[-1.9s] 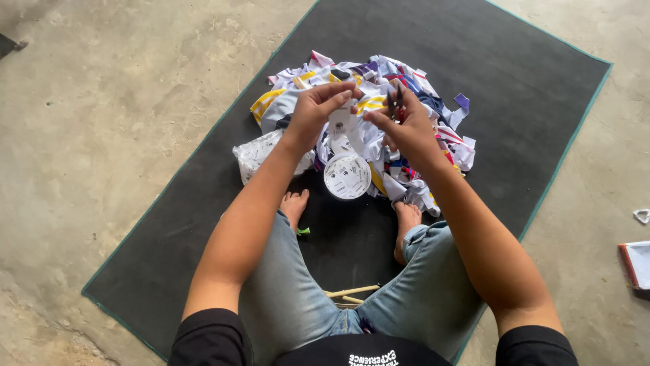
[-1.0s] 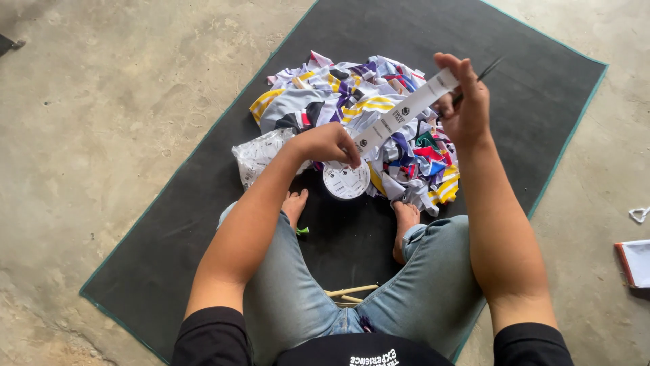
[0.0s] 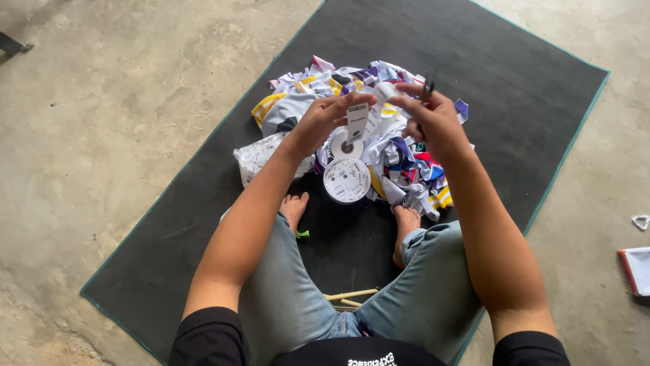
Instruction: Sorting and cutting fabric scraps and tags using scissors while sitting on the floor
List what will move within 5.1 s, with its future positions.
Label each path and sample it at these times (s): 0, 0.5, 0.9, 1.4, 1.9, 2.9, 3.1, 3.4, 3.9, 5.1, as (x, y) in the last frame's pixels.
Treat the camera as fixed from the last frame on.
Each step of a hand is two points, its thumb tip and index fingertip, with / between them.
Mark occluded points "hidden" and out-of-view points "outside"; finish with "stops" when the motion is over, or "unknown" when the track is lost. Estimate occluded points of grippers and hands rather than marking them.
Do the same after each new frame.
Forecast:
black thread snips: (428, 94) (397, 114) (390, 126) (388, 118) (396, 115) (398, 121) (397, 119) (400, 109) (394, 116) (383, 123)
white printed label strip: (364, 112) (368, 126) (309, 105) (367, 141) (366, 128) (362, 129) (362, 130) (366, 129) (367, 131) (368, 134)
left hand: (353, 90)/(373, 94) (361, 98)/(369, 78) (258, 60)/(235, 50) (364, 116)/(357, 99) (364, 114)/(358, 81) (366, 122)/(370, 96) (369, 122)/(371, 96) (371, 129)/(373, 92) (369, 136)/(369, 93) (376, 140)/(375, 95)
right hand: (403, 99)/(401, 85) (372, 133)/(371, 124) (368, 149)/(370, 141) (365, 138)/(367, 129) (374, 134)/(373, 122) (403, 94)/(389, 106) (398, 98)/(393, 101) (406, 91)/(405, 93) (399, 99)/(408, 87) (389, 107)/(399, 92)

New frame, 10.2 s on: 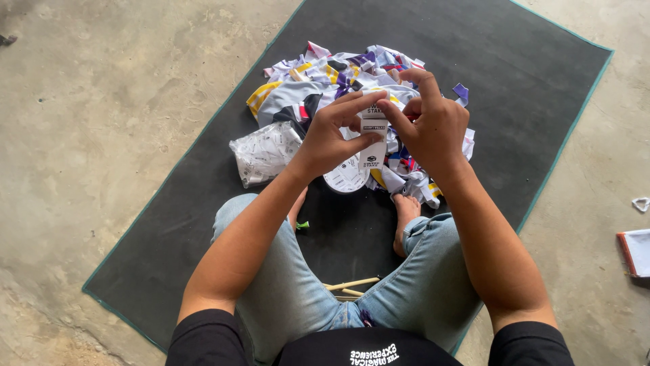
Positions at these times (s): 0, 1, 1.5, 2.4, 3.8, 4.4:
black thread snips: (380, 119) (384, 115) (388, 115) (389, 114) (367, 143) (361, 164)
white printed label strip: (374, 129) (368, 125) (370, 129) (365, 115) (348, 97) (311, 99)
single white printed label: hidden hidden hidden (364, 143) (349, 132) (383, 179)
left hand: (381, 136)/(384, 88) (377, 128)/(379, 101) (381, 139)/(381, 108) (370, 113)/(374, 106) (343, 88)/(340, 78) (314, 73)/(312, 66)
right hand: (382, 102)/(403, 75) (383, 99)/(399, 102) (384, 97)/(407, 74) (393, 93)/(385, 83) (357, 134)/(351, 123) (387, 190)/(386, 190)

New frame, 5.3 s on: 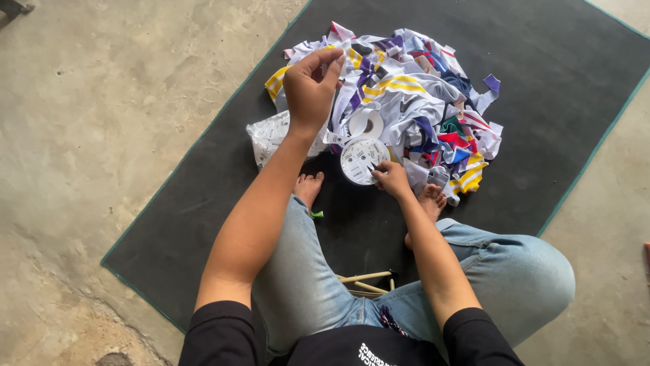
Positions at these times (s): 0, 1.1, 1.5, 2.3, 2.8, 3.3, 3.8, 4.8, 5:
black thread snips: (377, 173) (416, 87) (411, 110) (420, 111) (473, 87) (459, 93) (413, 109) (436, 94) (441, 91)
white printed label strip: (338, 71) (354, 76) (394, 96) (396, 104) (417, 99) (410, 99) (385, 123) (377, 111) (371, 108)
left hand: (342, 59)/(342, 51) (356, 61)/(358, 57) (403, 127)/(410, 89) (405, 124)/(412, 91) (402, 145)/(407, 140) (393, 132)/(396, 98) (387, 113)/(385, 113) (383, 103)/(382, 78) (375, 92)/(362, 51)
right hand: (372, 172)/(375, 171) (407, 97)/(420, 92) (397, 122)/(414, 74) (404, 119)/(414, 87) (442, 97)/(436, 62) (422, 116)/(420, 75) (398, 129)/(396, 104) (429, 106)/(434, 85) (428, 100)/(433, 77)

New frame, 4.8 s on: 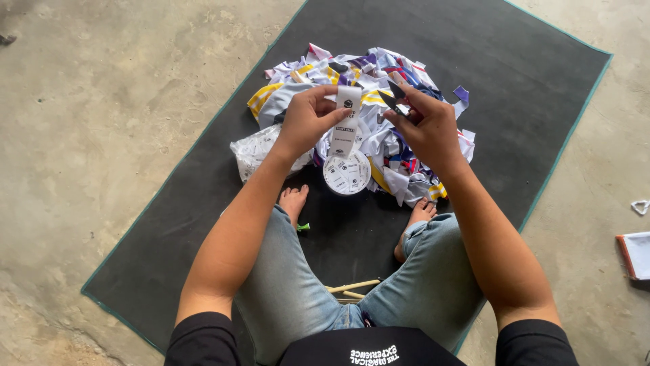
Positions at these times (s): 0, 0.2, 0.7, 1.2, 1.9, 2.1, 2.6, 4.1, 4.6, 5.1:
black thread snips: (398, 102) (402, 99) (416, 93) (410, 97) (398, 100) (399, 101) (425, 83) (407, 106) (402, 112) (404, 120)
white printed label strip: (346, 120) (341, 117) (343, 108) (341, 107) (351, 116) (352, 116) (355, 118) (376, 124) (364, 124) (364, 127)
left hand: (352, 112)/(350, 90) (342, 103)/(329, 66) (347, 108)/(339, 73) (346, 103)/(342, 71) (357, 119)/(355, 76) (357, 116)/(356, 76) (360, 119)/(356, 77) (382, 125)/(385, 83) (366, 125)/(367, 83) (369, 129)/(371, 88)
right hand: (393, 113)/(395, 94) (392, 108)/(394, 87) (400, 103)/(406, 77) (403, 101)/(402, 84) (412, 109)/(410, 87) (416, 107)/(409, 82) (418, 92)/(419, 85) (430, 85)/(401, 110) (422, 101)/(412, 78) (421, 94)/(404, 90)

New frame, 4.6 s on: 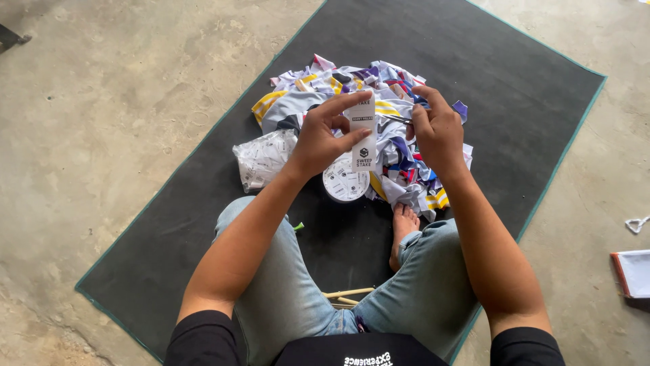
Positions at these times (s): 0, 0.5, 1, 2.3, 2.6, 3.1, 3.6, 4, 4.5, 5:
white printed label strip: (364, 130) (363, 133) (366, 134) (375, 145) stops
left hand: (365, 131)/(368, 91) (368, 135)/(371, 96) (370, 135)/(373, 95) (381, 146)/(388, 107) stops
right hand: (420, 111)/(411, 89) (419, 103)/(403, 99) (421, 102)/(408, 95) (432, 100)/(420, 97) (426, 102)/(415, 100) (424, 103)/(413, 101) (424, 102)/(413, 105) stops

